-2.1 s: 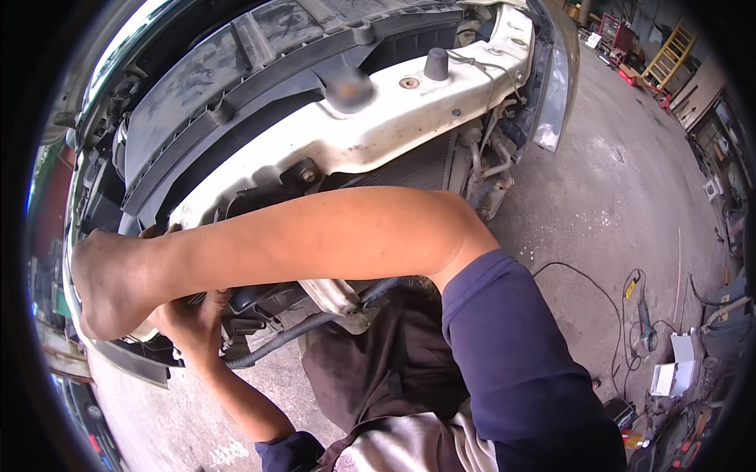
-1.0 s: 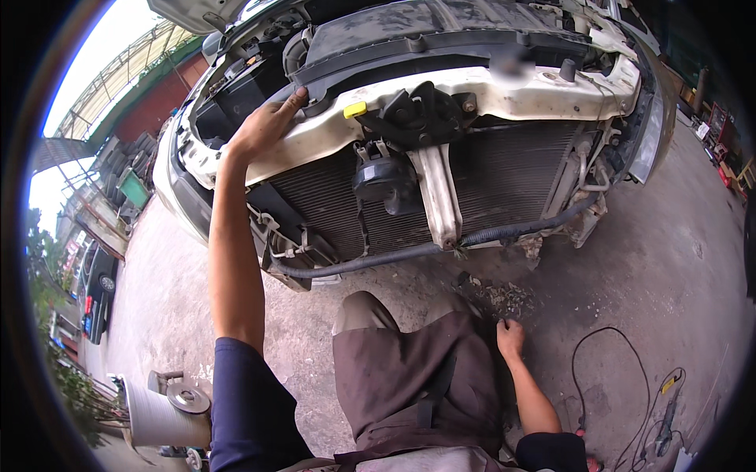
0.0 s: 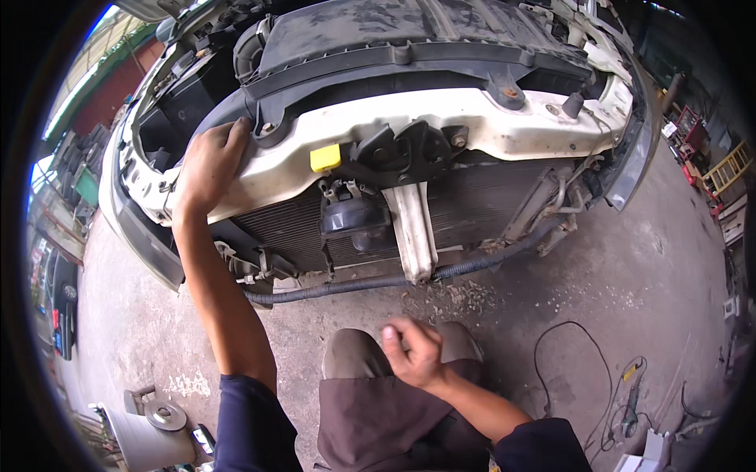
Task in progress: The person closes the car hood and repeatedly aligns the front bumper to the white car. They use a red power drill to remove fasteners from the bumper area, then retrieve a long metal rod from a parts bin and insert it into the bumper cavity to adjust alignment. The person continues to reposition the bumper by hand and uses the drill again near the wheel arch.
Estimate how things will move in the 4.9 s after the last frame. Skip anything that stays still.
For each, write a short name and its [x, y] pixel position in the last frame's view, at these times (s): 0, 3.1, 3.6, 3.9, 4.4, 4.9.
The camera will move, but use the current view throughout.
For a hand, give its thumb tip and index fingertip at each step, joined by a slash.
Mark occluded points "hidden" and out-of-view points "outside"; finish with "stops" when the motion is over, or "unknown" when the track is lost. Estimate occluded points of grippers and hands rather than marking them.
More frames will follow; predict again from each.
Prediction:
white car hood: [154, 7] hidden hidden hidden [246, 4] [207, 30]

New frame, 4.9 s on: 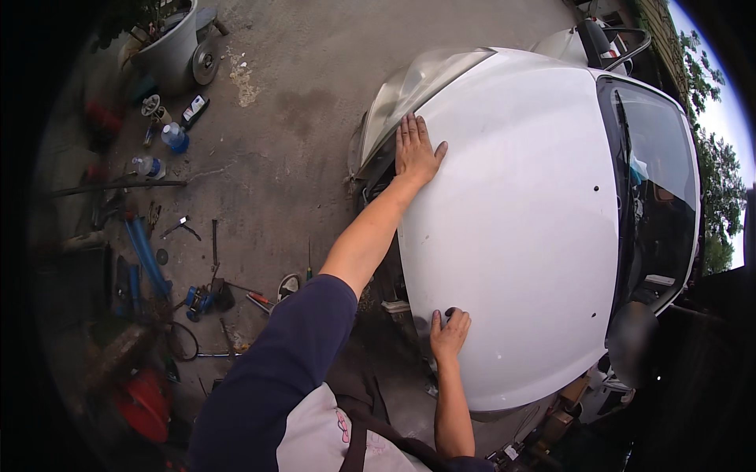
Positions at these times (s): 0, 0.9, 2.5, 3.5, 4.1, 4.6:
white car hood: [510, 224] [500, 264] [531, 296] [496, 223] [509, 216] [517, 232]
left hand: [445, 141]/[418, 117] [403, 234]/[393, 237] [465, 393]/[473, 397] [193, 174]/[194, 182] [406, 132]/[406, 153] [369, 173]/[363, 185]
right hand: [436, 315]/[450, 313] [469, 390]/[465, 392] [452, 410]/[452, 405] [410, 339]/[408, 347] [420, 374]/[417, 369] [392, 308]/[383, 309]

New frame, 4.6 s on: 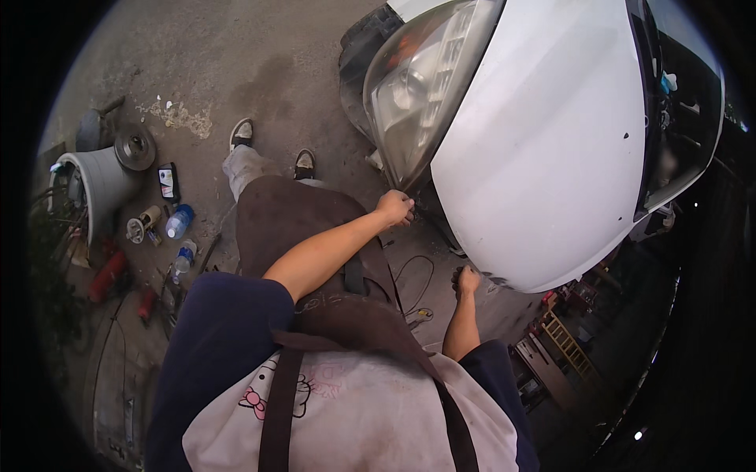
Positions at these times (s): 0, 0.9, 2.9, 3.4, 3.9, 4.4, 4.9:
white car hood: [543, 147] [543, 147] [538, 187] [549, 192] [558, 194] [560, 172] [586, 231]
left hand: [414, 199]/[412, 208] [569, 64]/[568, 57] [440, 180]/[437, 177] [453, 213]/[452, 205] [468, 236]/[467, 228] [460, 245]/[447, 240] [523, 277]/[507, 278]
right hand: [465, 267]/[459, 270] [294, 356]/[288, 352] [435, 334]/[431, 331] [423, 321]/[419, 320] [467, 327]/[464, 327] [500, 312]/[496, 312] [529, 272]/[527, 271]

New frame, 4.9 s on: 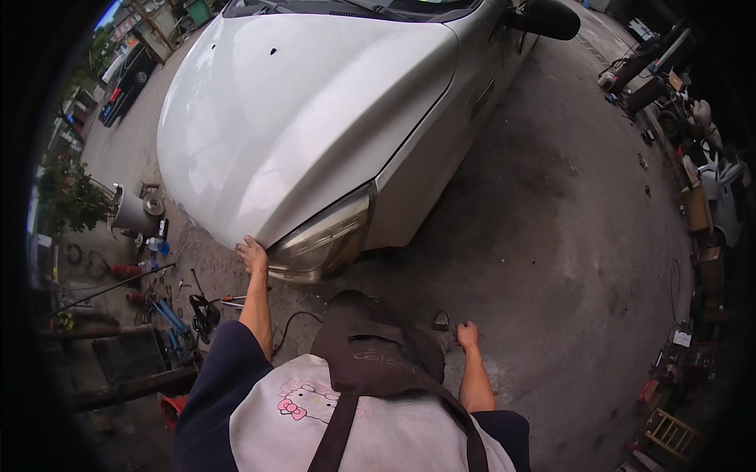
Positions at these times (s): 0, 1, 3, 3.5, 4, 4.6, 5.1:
white car hood: [289, 118] [257, 151] [257, 151] [257, 151] [260, 177] [272, 155] [253, 144]
left hand: [246, 235]/[236, 245] [440, 445]/[443, 442] unknown
right hand: [461, 323]/[462, 324] [481, 358]/[480, 357] unknown

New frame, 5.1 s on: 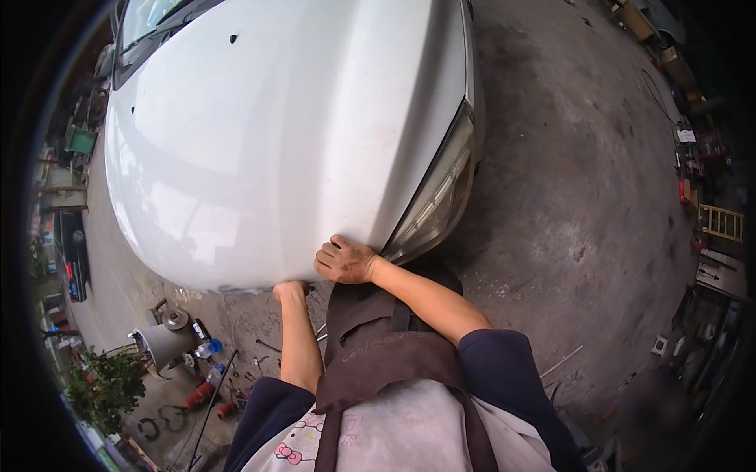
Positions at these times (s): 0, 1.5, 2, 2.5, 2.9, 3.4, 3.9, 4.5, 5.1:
white car hood: [278, 142] [300, 98] [332, 46] stops
left hand: [278, 271]/[283, 253] [314, 274]/[318, 268] [332, 257]/[341, 280] [395, 89]/[391, 136] outside outside [572, 54]/[573, 59] [570, 50]/[568, 54] [600, 112]/[596, 111]
right hand: [326, 268]/[324, 260] [562, 218]/[562, 213] [566, 134]/[566, 133] [562, 74]/[560, 75] [548, 16]/[546, 17] outside outside outside/[507, 1] [545, 45]/[543, 50]

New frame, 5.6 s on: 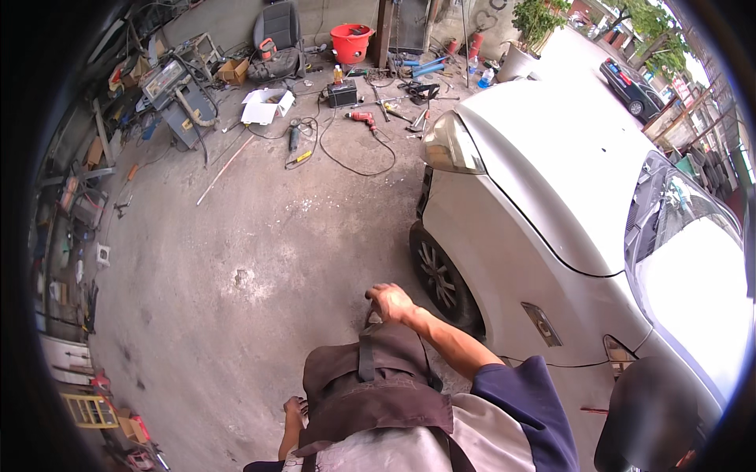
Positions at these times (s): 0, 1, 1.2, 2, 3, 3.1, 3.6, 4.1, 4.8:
white car hood: [561, 159] [561, 159] [561, 159] [561, 159] [561, 159] [561, 159] [561, 159] [534, 128] [551, 138]
left hand: [296, 394]/[301, 395] [331, 172]/[330, 180] [324, 181]/[321, 190] [317, 210]/[315, 218] [336, 173]/[335, 182] [345, 164]/[344, 172] [442, 108]/[443, 114] [468, 116]/[463, 123] [467, 130]/[463, 137]
right hand: [377, 305]/[373, 299] [572, 196]/[578, 191] [570, 203]/[575, 201] [567, 202]/[573, 196] [565, 212]/[575, 205] [566, 212]/[574, 205] [554, 188]/[559, 189] [533, 166]/[542, 168] [386, 161]/[387, 164]

